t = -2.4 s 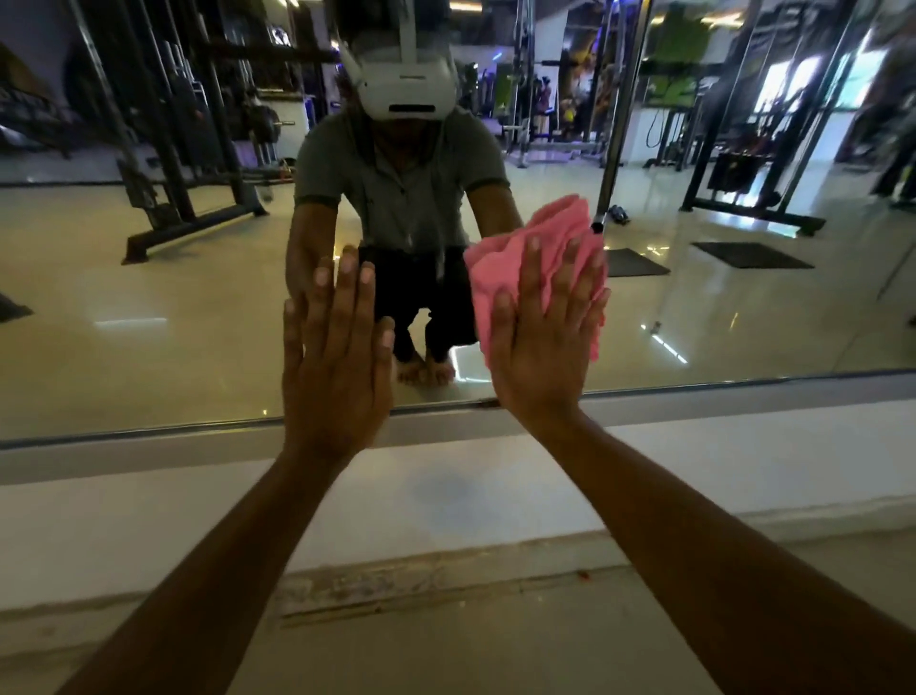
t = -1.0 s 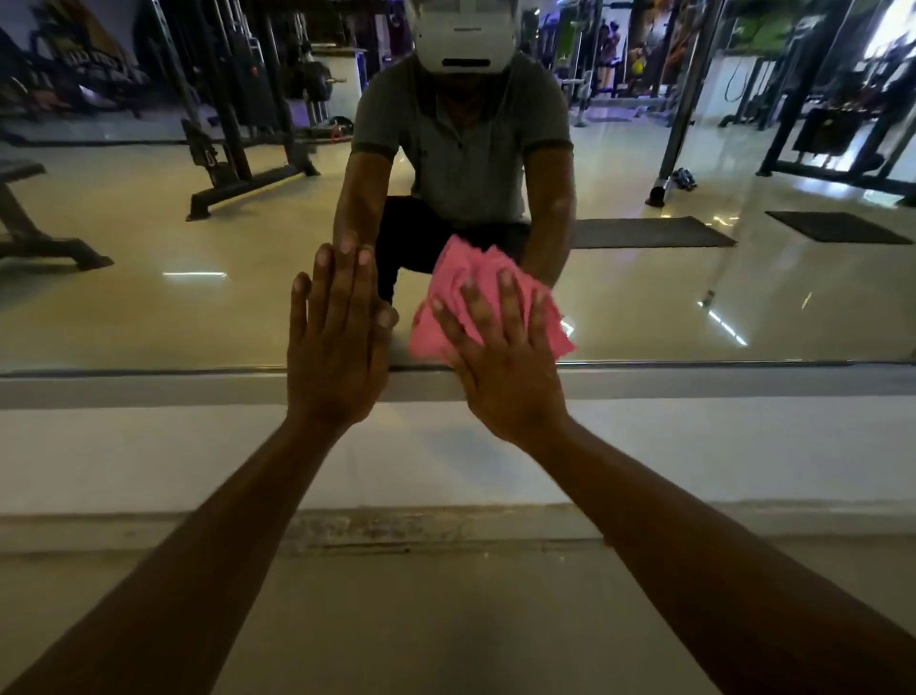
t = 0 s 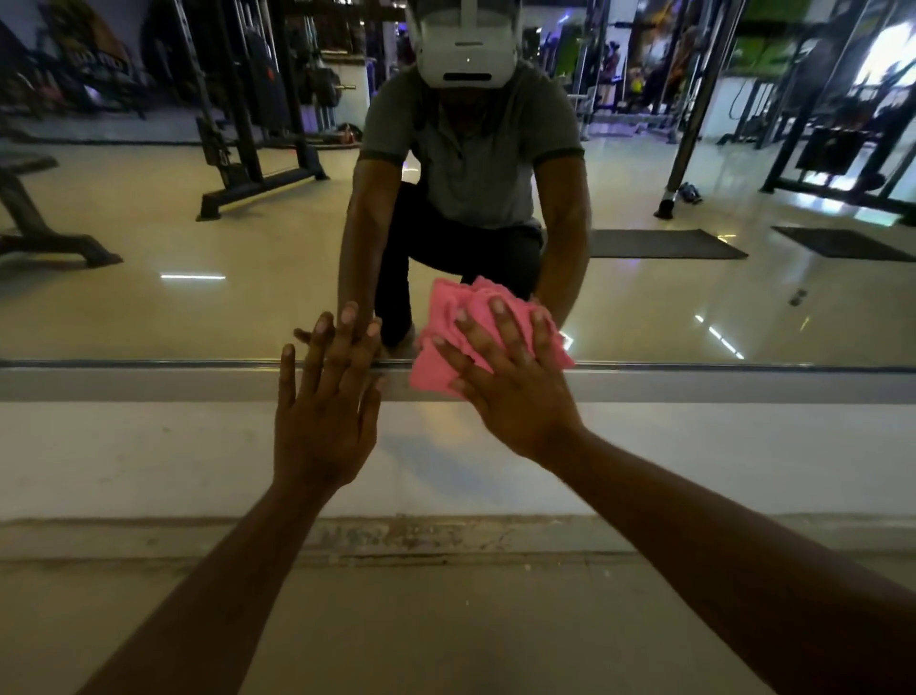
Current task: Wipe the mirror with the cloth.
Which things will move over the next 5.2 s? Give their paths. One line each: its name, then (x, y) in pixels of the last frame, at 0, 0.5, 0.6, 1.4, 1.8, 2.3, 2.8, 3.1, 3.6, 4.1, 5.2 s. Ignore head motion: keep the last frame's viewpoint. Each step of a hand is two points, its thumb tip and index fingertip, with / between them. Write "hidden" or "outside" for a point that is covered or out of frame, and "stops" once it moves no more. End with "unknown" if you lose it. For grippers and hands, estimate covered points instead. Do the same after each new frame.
pink cloth: (484, 332) (419, 343) (445, 355) (300, 337) (227, 350) (221, 291) (36, 183) (23, 203) (125, 262) (130, 348) (17, 342)
left hand: (372, 379)/(361, 324) (327, 384)/(302, 329) (317, 385)/(298, 332) (190, 377)/(177, 323) (146, 378)/(127, 324) (58, 343)/(22, 279) outside outside outside outside outside
right hand: (465, 373)/(450, 326) (401, 390)/(381, 341) (430, 399)/(412, 352) (286, 379)/(266, 330) (215, 393)/(175, 349) (198, 333)/(195, 275) (21, 247)/outside (21, 259)/outside (110, 307)/(98, 248) (130, 385)/(79, 339) (36, 391)/outside

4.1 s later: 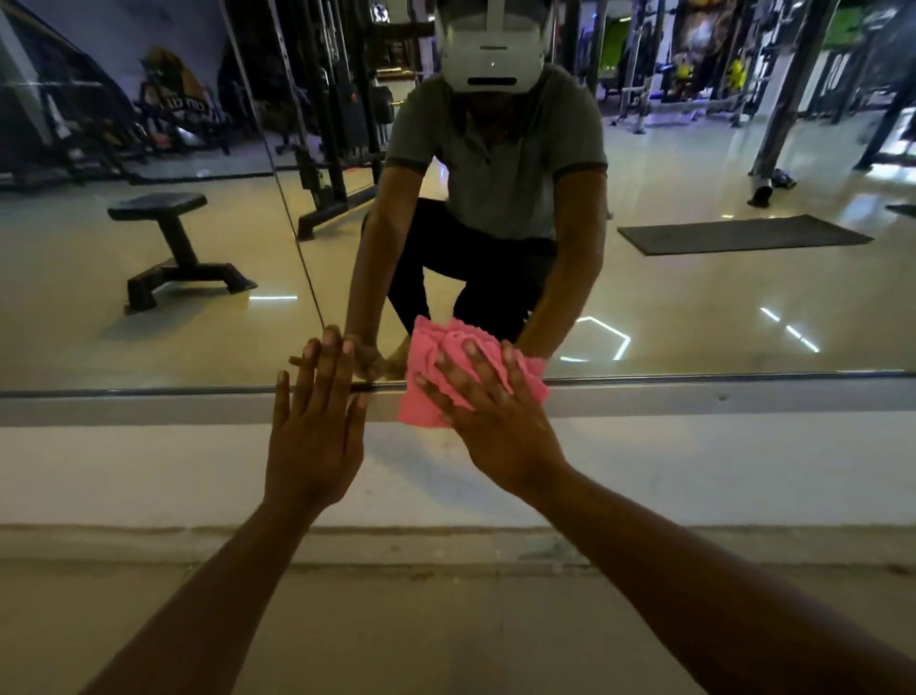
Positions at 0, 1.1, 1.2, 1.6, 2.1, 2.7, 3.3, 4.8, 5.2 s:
pink cloth: (467, 371) (358, 369) (385, 378) (330, 369) (283, 382) (220, 374) (203, 391) (34, 374) (3, 383)
left hand: (359, 399)/(341, 344) (271, 416)/(260, 369) (260, 411)/(239, 363) (227, 418)/(209, 370) (189, 416)/(184, 370) (145, 413)/(128, 367) (67, 421)/(54, 370) outside outside
right hand: (461, 406)/(432, 365) (363, 413)/(331, 368) (383, 415)/(353, 371) (323, 411)/(297, 364) (291, 420)/(247, 381) (230, 411)/(178, 369) (222, 424)/(170, 385) (34, 413)/outside (12, 426)/outside

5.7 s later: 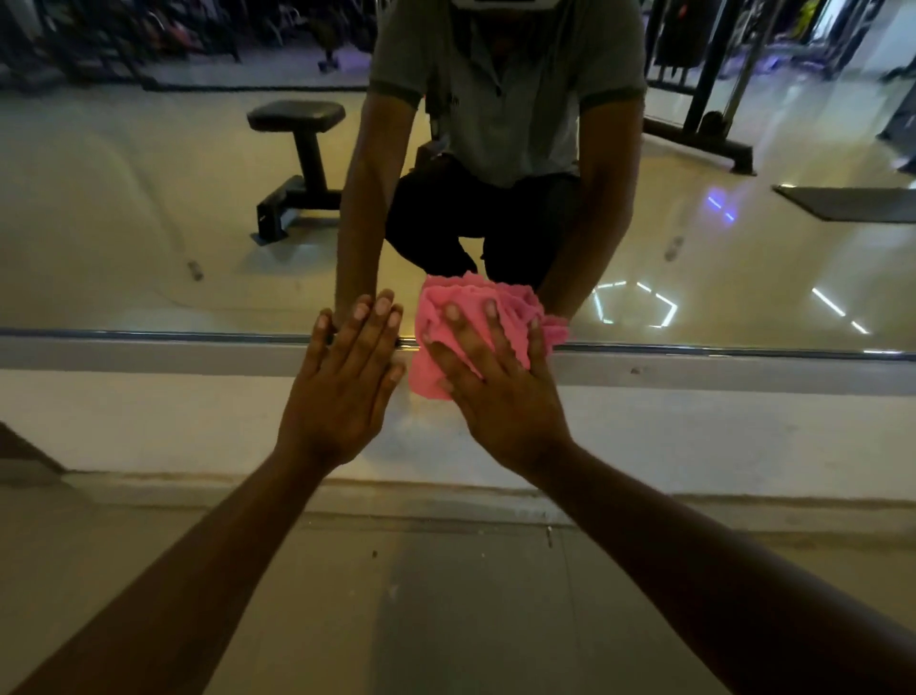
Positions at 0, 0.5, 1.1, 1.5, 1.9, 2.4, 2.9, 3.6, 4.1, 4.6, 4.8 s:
pink cloth: (481, 332) (473, 346) (372, 338) (346, 270) (259, 194) (282, 314) (161, 324) (61, 281) (34, 321) outside outside
left hand: (388, 366)/(381, 309) (330, 384)/(323, 326) (248, 373)/(233, 316) (229, 360)/(207, 304) (164, 288)/(123, 225) (141, 346)/(106, 289) (108, 359)/(75, 306) (12, 361)/outside outside outside outside
right hand: (456, 373)/(439, 327) (461, 391)/(438, 342) (376, 382)/(340, 334) (319, 308)/(327, 243) (225, 247)/(233, 175) (288, 360)/(239, 308) (172, 367)/(109, 320) (77, 334)/outside (45, 356)/outside (24, 373)/outside outside

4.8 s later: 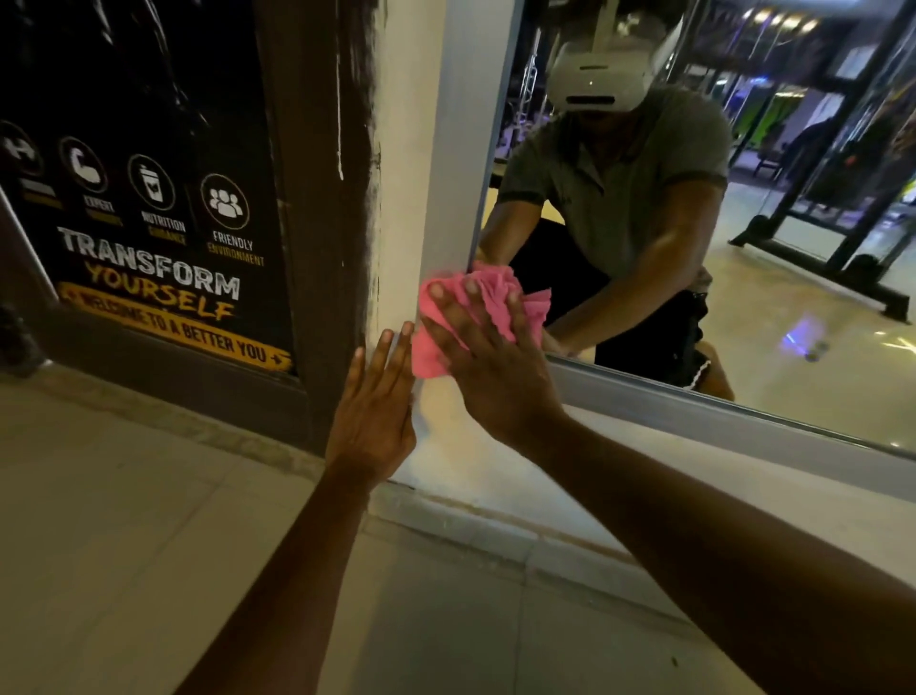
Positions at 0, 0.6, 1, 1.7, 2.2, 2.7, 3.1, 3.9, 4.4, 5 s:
pink cloth: (478, 317) (482, 329) (456, 408) (438, 409) (414, 352) (431, 304) (445, 198) (527, 48) (573, 78) outside
left hand: (407, 396)/(409, 336) (397, 370)/(396, 352) (432, 369)/(447, 375) (404, 374)/(398, 354) (431, 354)/(404, 314) (466, 342)/(449, 290) (477, 257)/(475, 187) (563, 113)/(591, 34) (604, 150)/(642, 64) outside
right hand: (458, 350)/(431, 304) (465, 363)/(452, 315) (473, 393)/(453, 402) (478, 360)/(465, 372) (450, 314)/(438, 303) (500, 266)/(532, 203) (530, 154)/(574, 73) (703, 3)/outside outside outside

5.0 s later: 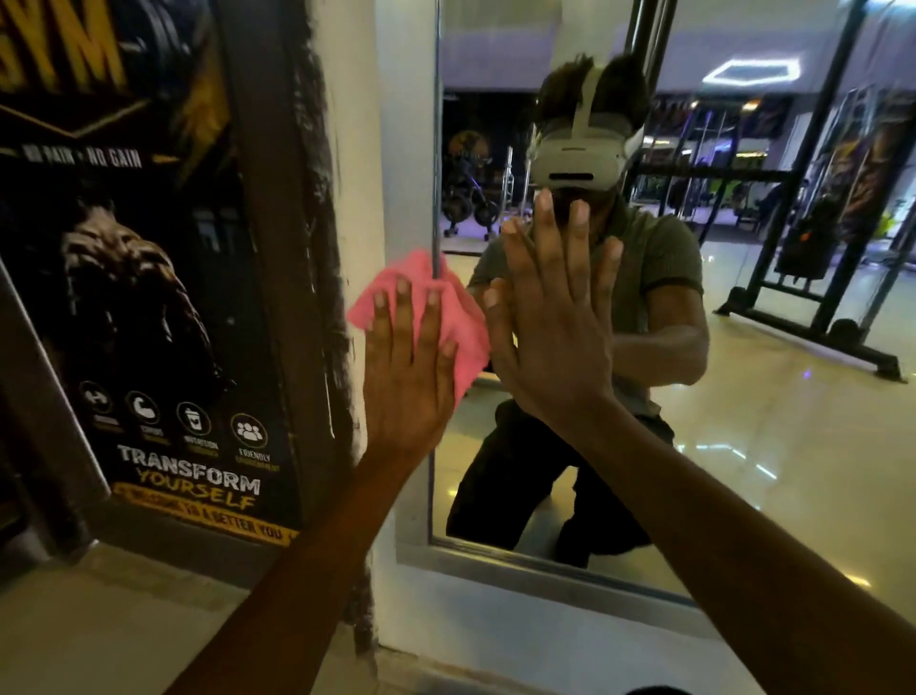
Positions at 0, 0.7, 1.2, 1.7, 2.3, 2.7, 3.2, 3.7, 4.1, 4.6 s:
pink cloth: (421, 322) (416, 180) (412, 32) outside outside outside outside outside outside hidden
right hand: (504, 284)/(529, 216) (501, 177)/(521, 131) outside outside outside outside outside unknown

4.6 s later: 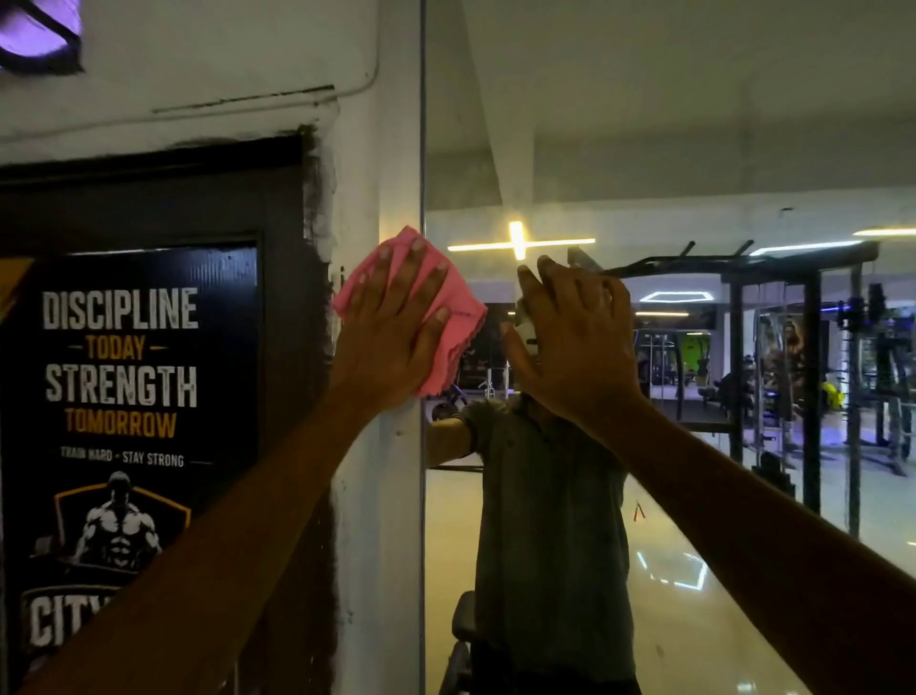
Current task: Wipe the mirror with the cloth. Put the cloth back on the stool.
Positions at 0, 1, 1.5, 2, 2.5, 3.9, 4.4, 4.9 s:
pink cloth: (411, 307) (417, 221) (462, 198) (527, 248) (546, 200) (423, 246) (398, 495) outside
left hand: (440, 311)/(432, 255) (443, 224)/(449, 169) (514, 175)/(507, 136) (557, 256)/(580, 211) (596, 201)/(608, 148) (433, 248)/(432, 198) unknown
right hand: (510, 320)/(535, 267) (510, 221)/(541, 166) (586, 244)/(612, 188) (625, 266)/(658, 201) (641, 285)/(665, 219) (497, 297)/(517, 241) (422, 483)/(424, 476) outside

